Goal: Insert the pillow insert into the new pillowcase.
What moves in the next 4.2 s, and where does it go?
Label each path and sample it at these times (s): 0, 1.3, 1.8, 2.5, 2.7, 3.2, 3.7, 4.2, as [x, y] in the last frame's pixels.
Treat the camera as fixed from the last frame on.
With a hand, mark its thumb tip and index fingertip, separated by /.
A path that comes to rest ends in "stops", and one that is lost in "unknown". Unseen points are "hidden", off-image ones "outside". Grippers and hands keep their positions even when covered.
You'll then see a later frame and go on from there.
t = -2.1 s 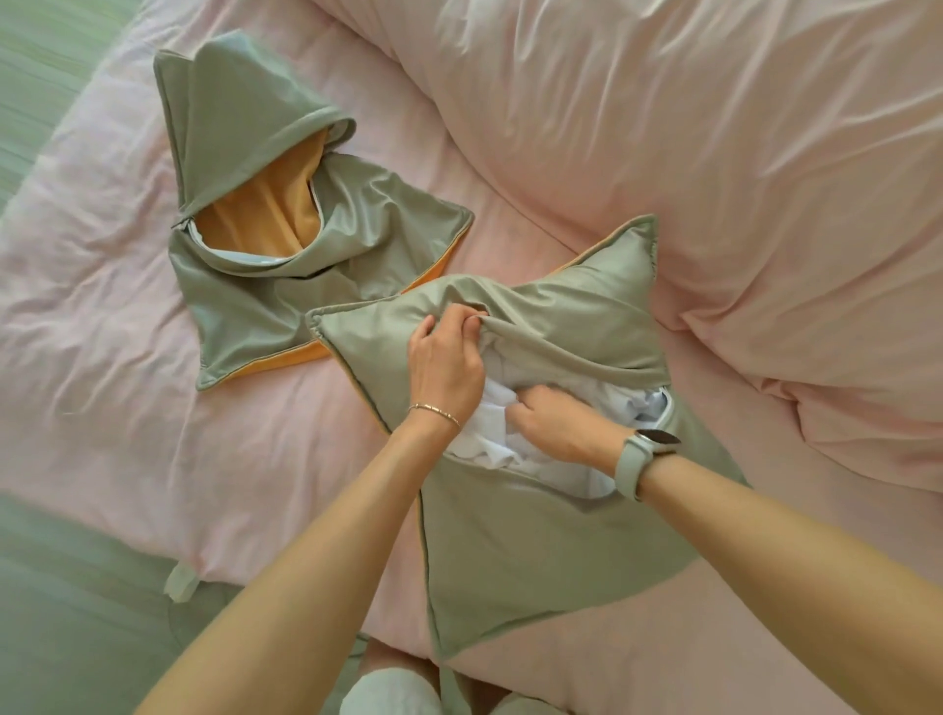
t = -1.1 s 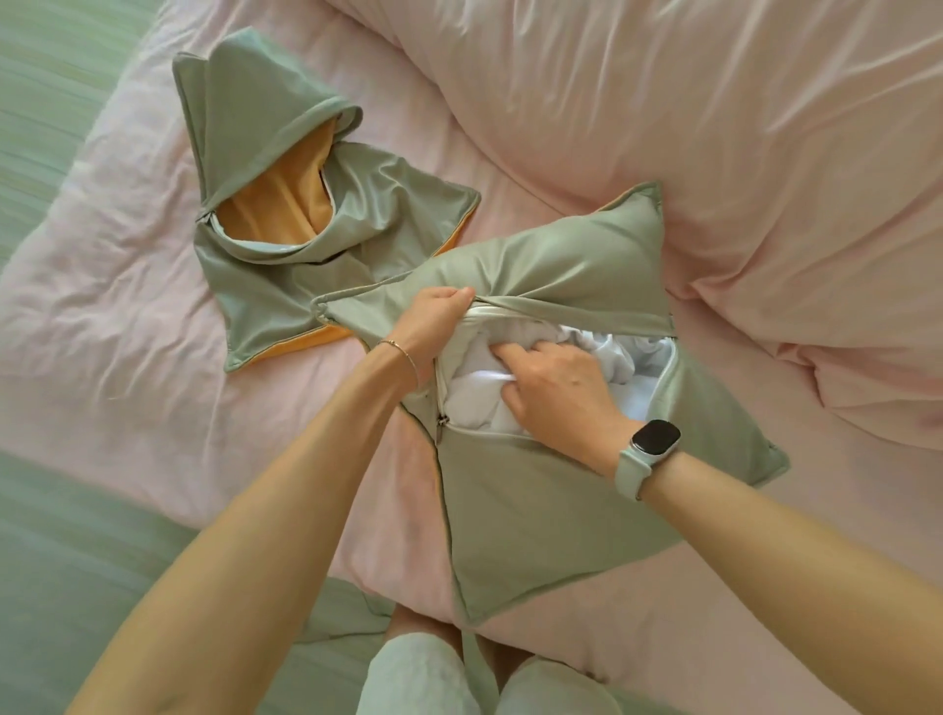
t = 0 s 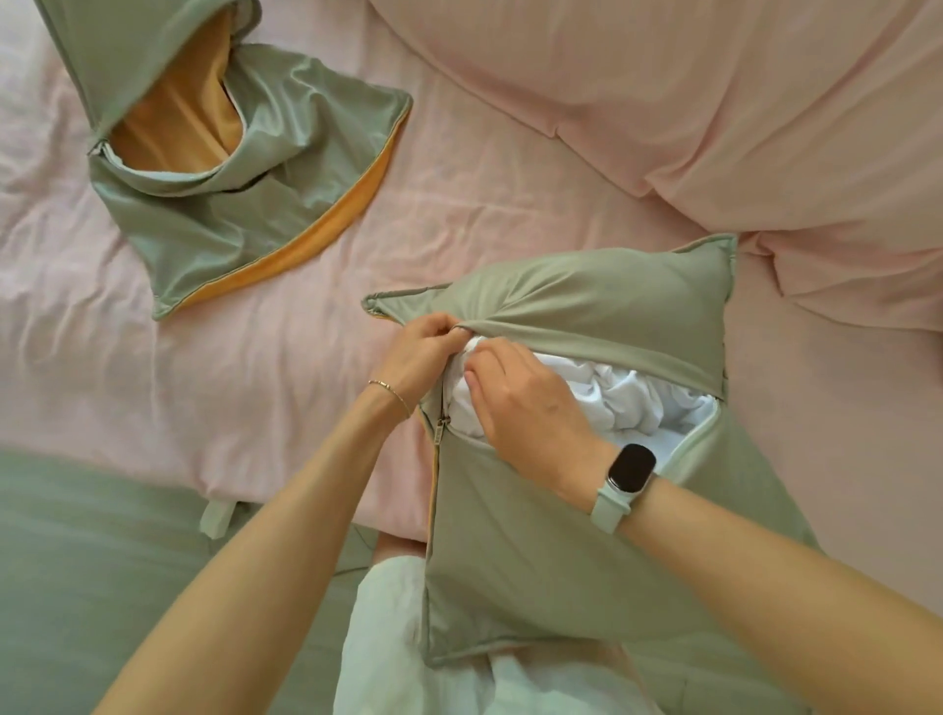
green pillowcase with orange back: [567, 472] [580, 459] [588, 465] [600, 483] [591, 486] [597, 468] [590, 477] [579, 464]
white pillow insert: [575, 405] [601, 392] [588, 366] [589, 395] [560, 387] [566, 462] [559, 450] [511, 410]
left hand: [465, 332]/[469, 341] [493, 307]/[498, 317] [511, 286]/[514, 302] [528, 309]/[522, 326] [507, 323]/[510, 314] [514, 378]/[517, 374] [496, 339]/[503, 365] [472, 310]/[471, 307]
right hand: [472, 369]/[477, 375] [529, 384]/[521, 375] [563, 396]/[570, 409] [568, 432]/[577, 451] [552, 392]/[558, 372] [569, 381]/[563, 377] [556, 380]/[556, 366] [484, 339]/[478, 309]

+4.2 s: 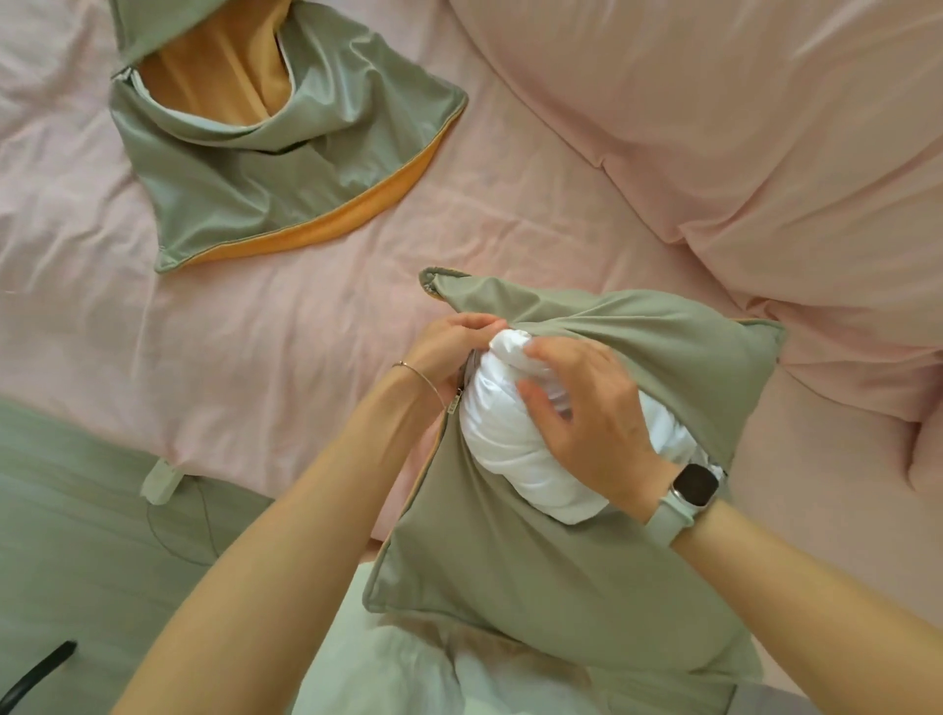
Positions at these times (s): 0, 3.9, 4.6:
green pillowcase with orange back: [589, 501] [526, 428] [526, 470]
white pillow insert: [545, 442] [465, 373] [527, 409]
left hand: [505, 328]/[505, 325] [473, 227]/[460, 217] [487, 312]/[480, 302]
right hand: [527, 365]/[529, 335] [426, 258]/[418, 230] [567, 300]/[548, 264]

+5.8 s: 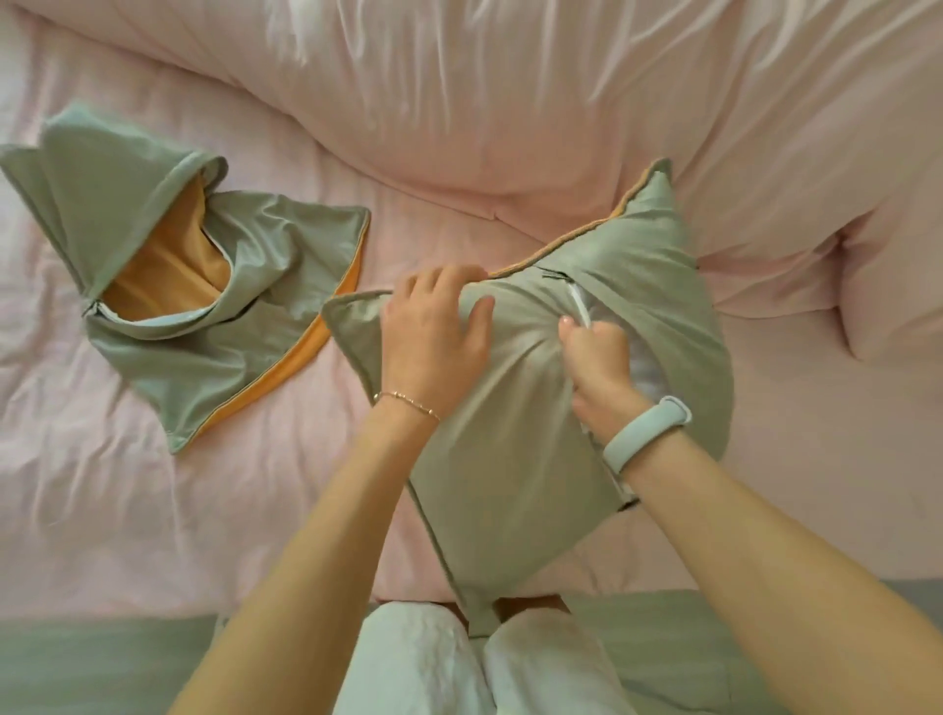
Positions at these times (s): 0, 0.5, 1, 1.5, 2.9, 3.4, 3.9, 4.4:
green pillowcase with orange back: [530, 391] [512, 378] [522, 372] [525, 367] [542, 402] [528, 400] [520, 382] [501, 375]
white pillow insert: [619, 346] [543, 404] [540, 362] [533, 356] [534, 420] [511, 415] [498, 403] [485, 378]
left hand: [488, 295]/[479, 281] [505, 339]/[513, 311] [519, 279]/[521, 278] [538, 270]/[522, 266] [501, 323]/[508, 319] [488, 284]/[480, 278] [476, 261]/[464, 241] [455, 232]/[458, 226]
right hand: [562, 320]/[552, 331] [599, 342]/[579, 329] [584, 306]/[571, 305] [573, 290]/[556, 315] [566, 341]/[550, 324] [522, 345]/[496, 339] [486, 289]/[486, 305] [482, 281]/[472, 272]

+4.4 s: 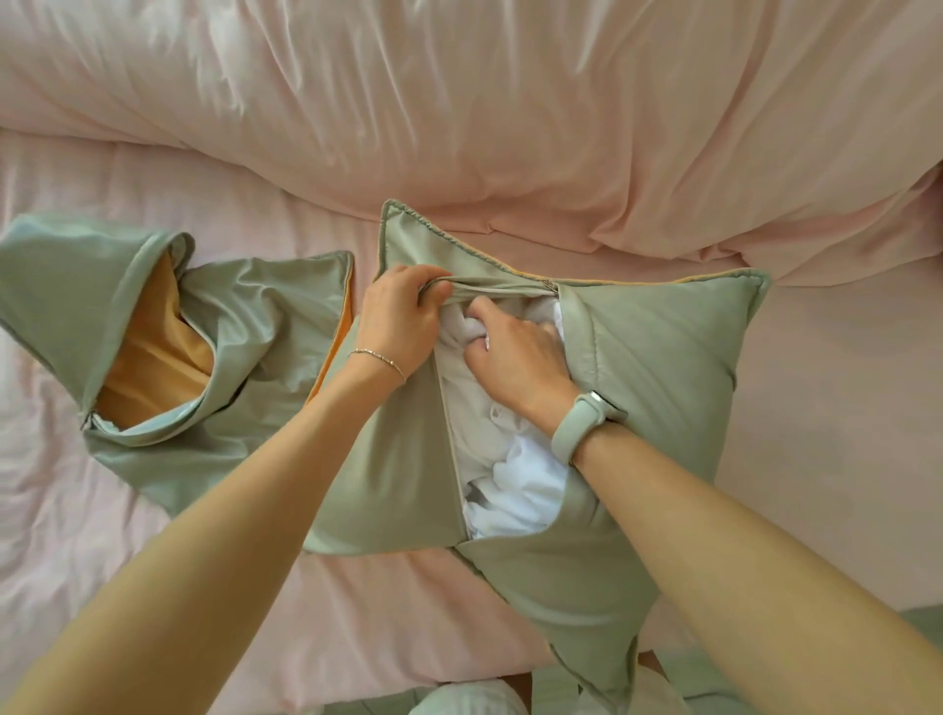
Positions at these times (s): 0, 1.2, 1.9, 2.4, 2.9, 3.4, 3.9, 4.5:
green pillowcase with orange back: [523, 435] [535, 440] [548, 446] [545, 444] stops
white pillow insert: [504, 442] [516, 440] [540, 438] [541, 444] [527, 459] [537, 441] [534, 460] [532, 451]
left hand: [438, 276]/[442, 265] [447, 308]/[465, 313] [489, 325]/[499, 316] [499, 299]/[492, 335] [505, 336]/[510, 304] [464, 305]/[466, 296] [451, 307]/[454, 302] [445, 304]/[452, 299]
right hand: [481, 327]/[468, 316] [485, 327]/[496, 313] [534, 282]/[552, 291] [550, 310]/[547, 291] [506, 313]/[515, 309] [524, 346]/[519, 346] [482, 341]/[516, 321] [538, 376]/[540, 382]

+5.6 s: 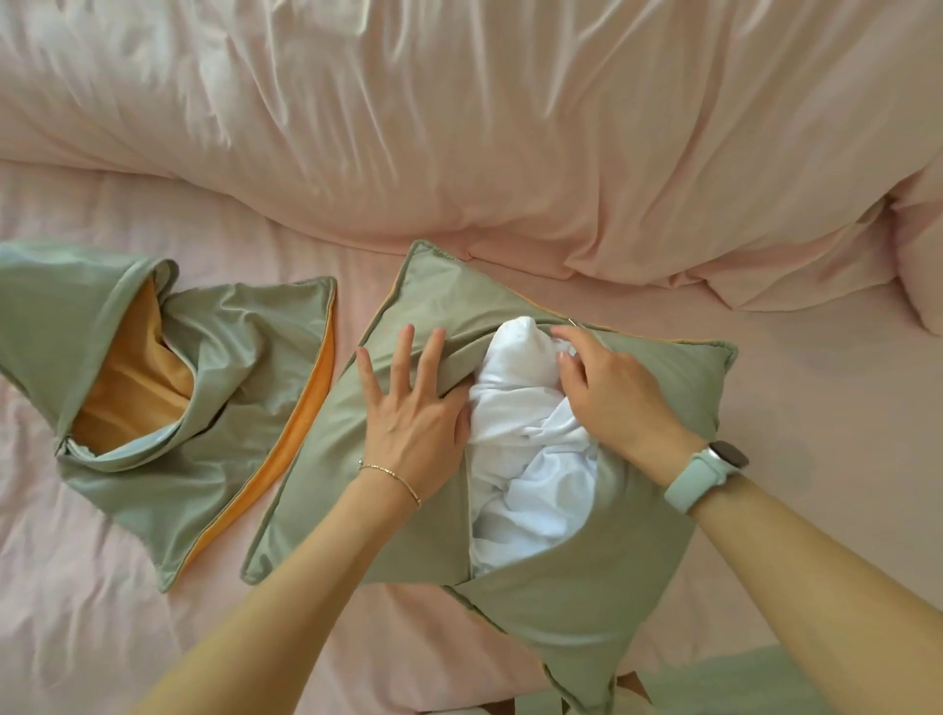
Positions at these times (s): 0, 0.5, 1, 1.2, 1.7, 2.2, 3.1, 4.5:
green pillowcase with orange back: [508, 472] [504, 466] [499, 458] [505, 464] [520, 470] [509, 456] [529, 455] [515, 421]
white pillow insert: [528, 450] [528, 460] [519, 444] [526, 441] [555, 442] [522, 410] [499, 426] [453, 382]
left hand: [464, 404]/[457, 414] [476, 348]/[478, 352] [467, 324]/[477, 324] [481, 333]/[480, 334] [526, 360]/[512, 352] [485, 315]/[481, 313] [508, 315]/[495, 299] [468, 239]/[448, 252]
right hand: [564, 346]/[550, 329] [534, 360]/[535, 353] [513, 350]/[520, 363] [555, 321]/[569, 353] [594, 317]/[587, 327] [543, 331]/[542, 295] [510, 365]/[504, 341] [432, 329]/[433, 284]

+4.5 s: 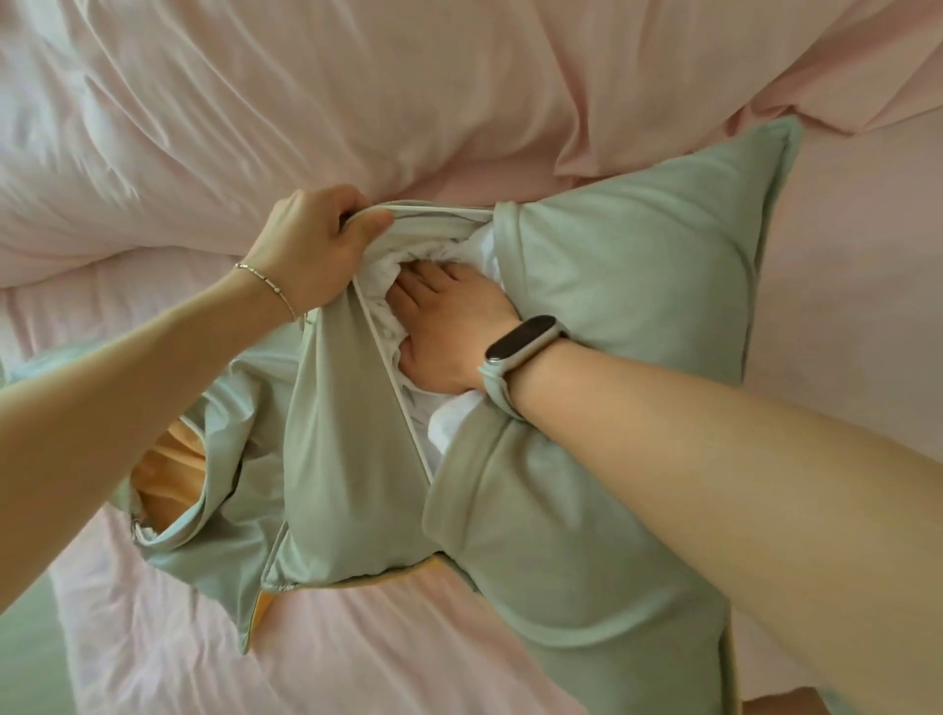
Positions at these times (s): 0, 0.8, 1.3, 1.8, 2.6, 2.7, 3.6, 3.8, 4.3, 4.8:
green pillowcase with orange back: [530, 413] [500, 380] [528, 414] [508, 368] [516, 386] [499, 382] [518, 656] [531, 569] [499, 552] [480, 518]
white pillow insert: [442, 383] [402, 363] [460, 395] [410, 359] [438, 367] [423, 362] [517, 531] [528, 508] [448, 496] [430, 441]
left hand: [383, 197]/[372, 224] [353, 188]/[353, 217] [376, 190]/[369, 210] [370, 189]/[372, 212] [392, 194]/[384, 225] [385, 200]/[380, 227] [405, 399]/[409, 383] [433, 420]/[426, 380] [374, 435]/[362, 418] [346, 354]/[331, 414]
right hand: [385, 330]/[383, 267] [349, 279]/[362, 234] [374, 311]/[363, 287] [364, 273]/[360, 223] [365, 282]/[356, 236] [360, 272]/[356, 227] [521, 610]/[578, 620] [530, 570]/[551, 509] [405, 470]/[394, 434] [410, 420]/[418, 403]

